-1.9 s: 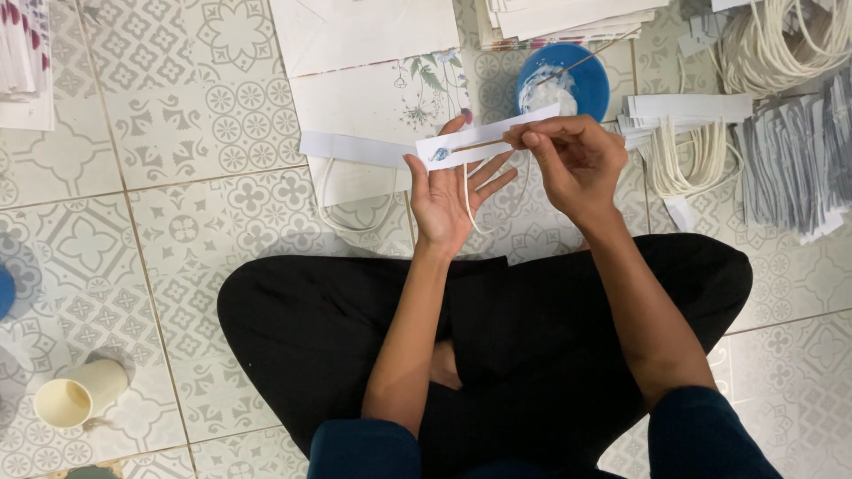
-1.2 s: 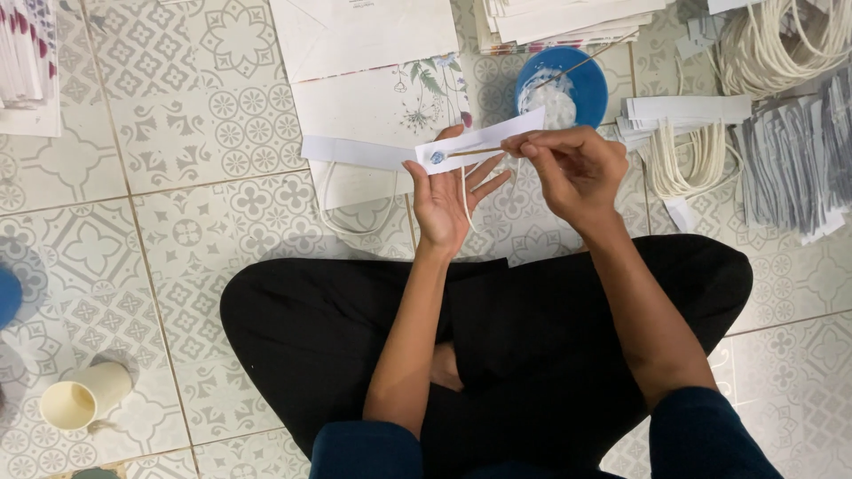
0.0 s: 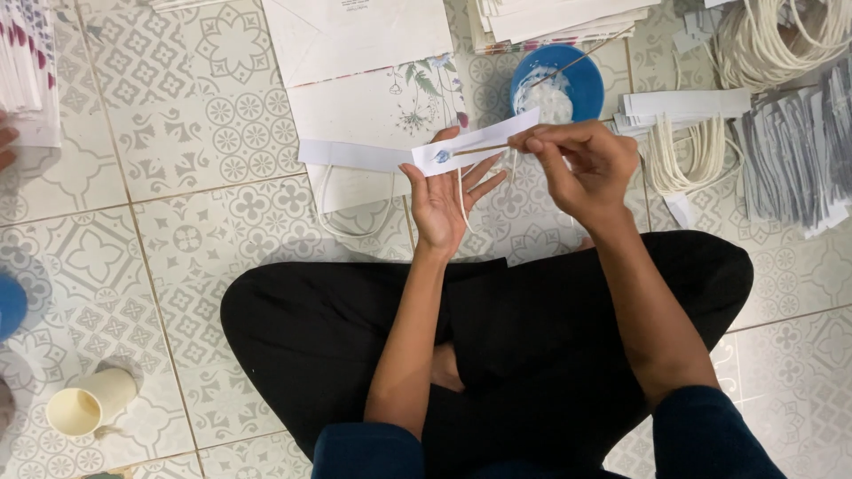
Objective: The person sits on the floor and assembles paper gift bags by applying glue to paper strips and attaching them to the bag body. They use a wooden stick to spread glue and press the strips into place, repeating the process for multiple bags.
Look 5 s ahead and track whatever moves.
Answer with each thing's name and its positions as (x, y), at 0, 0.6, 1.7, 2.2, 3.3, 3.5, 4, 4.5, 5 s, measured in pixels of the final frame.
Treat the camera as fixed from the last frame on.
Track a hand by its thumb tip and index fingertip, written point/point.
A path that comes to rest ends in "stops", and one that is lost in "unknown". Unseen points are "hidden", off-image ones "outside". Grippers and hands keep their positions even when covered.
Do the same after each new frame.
right hand: (531, 133)/(538, 134) (517, 142)/(521, 145) (563, 108)/(572, 109) (526, 114)/(532, 116) (539, 113)/(546, 114) (551, 108)/(556, 110) (553, 111)/(558, 114) (545, 117)/(552, 118) (544, 116)/(553, 116)

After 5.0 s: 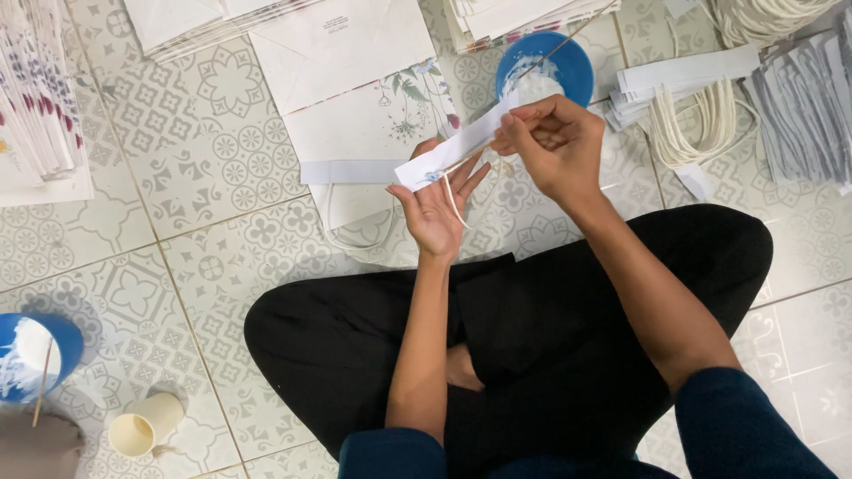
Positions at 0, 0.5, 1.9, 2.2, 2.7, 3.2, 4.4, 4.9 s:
white paper strip with cord handle: (458, 149) (458, 148) (468, 150) (467, 153) (463, 154) (453, 154) (437, 159) (437, 159)
wooden glue stick: (477, 153) (484, 145) (548, 113) (569, 110) (608, 97) (583, 95) (637, 89) (587, 144)
left hand: (388, 185)/(435, 137) (387, 186)/(433, 138) (379, 188)/(425, 148) (376, 186)/(422, 152) (370, 189)/(411, 152) (355, 186)/(397, 151) (333, 203)/(372, 156) (335, 200)/(372, 158)
right hand: (512, 112)/(522, 111) (515, 115)/(523, 113) (580, 83)/(589, 82) (601, 76)/(612, 77) (650, 57)/(661, 60) (614, 64)/(619, 67) (692, 54)/(688, 51) (637, 103)/(653, 81)

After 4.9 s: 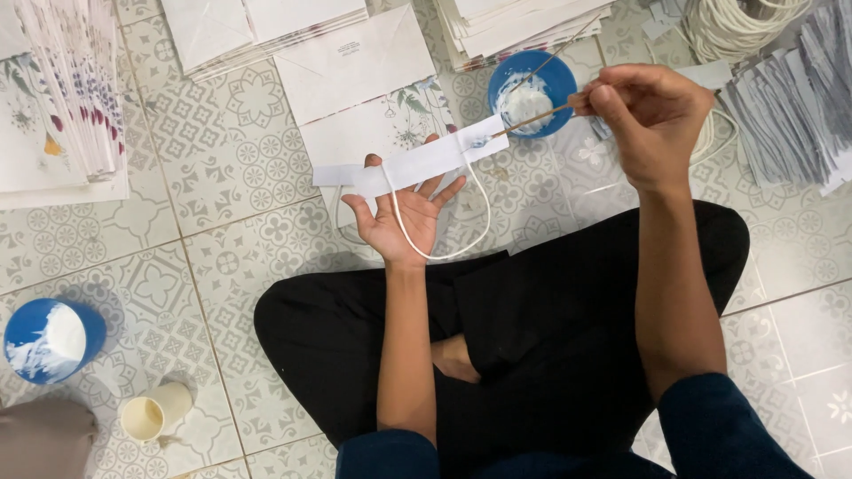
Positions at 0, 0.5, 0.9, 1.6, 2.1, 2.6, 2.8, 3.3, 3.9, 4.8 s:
white paper strip with cord handle: (430, 160) (430, 162) (434, 163) (433, 164) (429, 161) (477, 116) (508, 119) (484, 132) (469, 147) (446, 179)
white paper strip with cord handle: (335, 176) (335, 176) (335, 176) (335, 176) (335, 176) (357, 185) (342, 185) (242, 198) stops
wooden glue stick: (538, 118) (536, 122) (538, 122) (569, 82) stops
floral paper gift bag: (371, 106) (371, 106) (371, 106) (371, 106) (371, 106) (371, 106) (371, 106) (368, 119) (390, 112) (379, 119)
left hand: (341, 197)/(372, 157) (344, 197)/(373, 162) (348, 196)/(377, 163) (347, 194)/(375, 158) (344, 198)/(376, 160) (389, 194)/(389, 172) (377, 229)/(353, 192) (376, 223)/(372, 189) (404, 227)/(382, 178) (386, 187)/(378, 198)
right hand: (593, 95)/(603, 75) (587, 94)/(599, 80) (592, 94)/(603, 80) (599, 74)/(604, 67) (557, 99)/(560, 93) (514, 138)/(500, 134) (523, 144)/(513, 137) (502, 156)/(495, 149) (514, 150)/(503, 147) (482, 208)/(470, 197)

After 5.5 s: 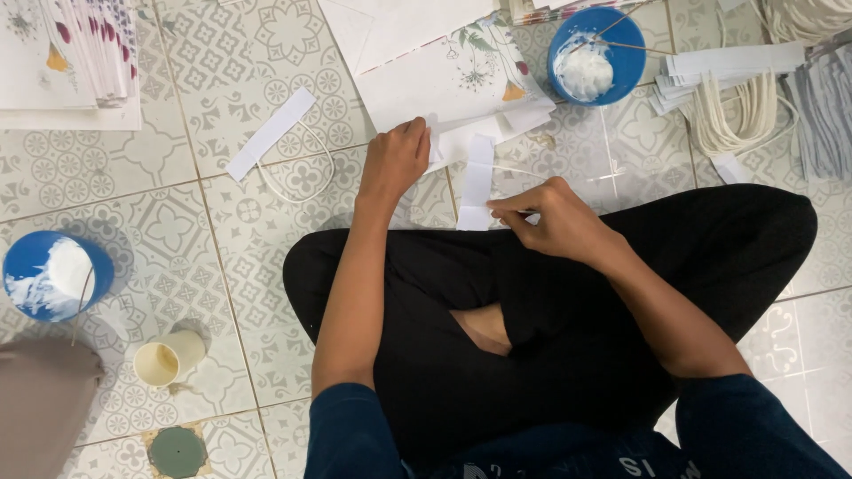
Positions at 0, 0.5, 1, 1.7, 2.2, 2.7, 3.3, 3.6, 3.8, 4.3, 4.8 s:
white paper strip with cord handle: (477, 182) (486, 139) (474, 150) (484, 151) (480, 156) stops
floral paper gift bag: (433, 56) (434, 56) (434, 67) (445, 69) stops
left hand: (425, 127)/(419, 139) (431, 133)/(425, 137) (437, 146)/(429, 159) (443, 147)/(433, 164) (440, 153)/(431, 170) stops
right hand: (508, 215)/(487, 204) (487, 166)/(482, 168) (486, 202)/(491, 187) (484, 204)/(484, 206) (486, 199)/(487, 206) (491, 197)/(493, 203) (491, 201)/(493, 207) (491, 200)/(493, 207) (490, 201)/(493, 208) (488, 204)/(494, 213) (484, 206)/(489, 213)

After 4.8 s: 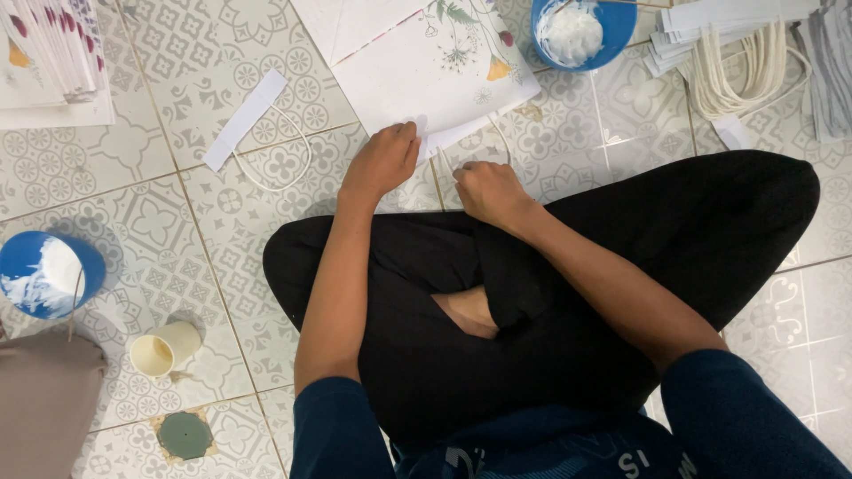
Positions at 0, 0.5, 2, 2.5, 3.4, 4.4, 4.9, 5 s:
white paper strip with cord handle: (458, 134) (461, 136) (437, 176) stops
floral paper gift bag: (417, 43) (417, 42) (412, 32) (409, 24) (389, 27) (392, 11) (389, 6) (384, 9)
left hand: (414, 137)/(406, 149) (415, 137)/(406, 151) (431, 138)/(433, 127) (422, 141)/(430, 122) (412, 155)/(406, 120) (394, 143)/(402, 113) (406, 145)/(409, 114) (399, 147)/(409, 123)
right hand: (463, 183)/(469, 189) (460, 183)/(464, 188) (451, 144)/(454, 108) (456, 130)/(455, 97) (454, 116)/(456, 82) (426, 141)/(418, 112) (413, 127)/(404, 101) (436, 125)/(425, 102)

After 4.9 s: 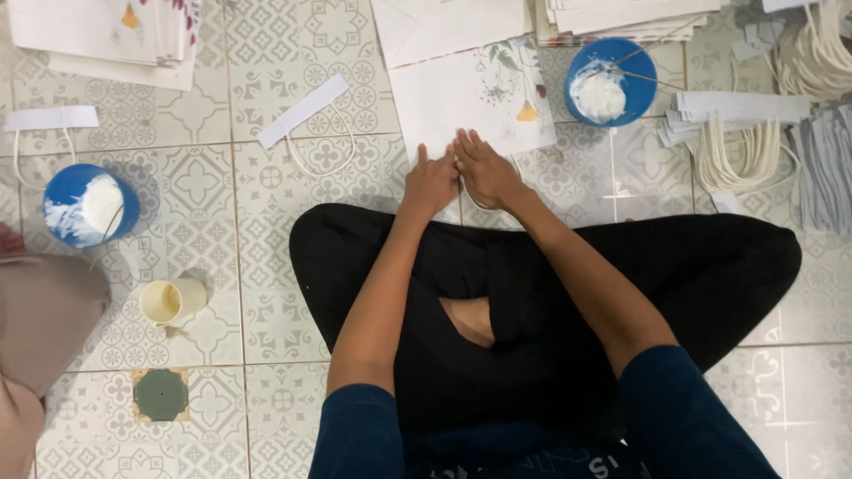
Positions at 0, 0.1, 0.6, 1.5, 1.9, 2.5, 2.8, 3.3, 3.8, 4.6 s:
white paper strip with cord handle: (302, 112) (302, 112) (305, 109) (515, 89) stops
left hand: (447, 181)/(455, 155) (440, 182)/(453, 163) (302, 125)/(266, 128) (488, 120)/(500, 109) (479, 115)/(495, 108) (481, 112)/(503, 106) (483, 116)/(501, 109) stops
right hand: (460, 165)/(455, 142) (480, 168)/(473, 146) (491, 163)/(489, 152) (694, 79)/(710, 56) (663, 96)/(656, 85) (674, 96)/(670, 102) (669, 78)/(669, 85) (668, 82)/(664, 86) (653, 82)/(653, 84) (664, 79)/(663, 80)

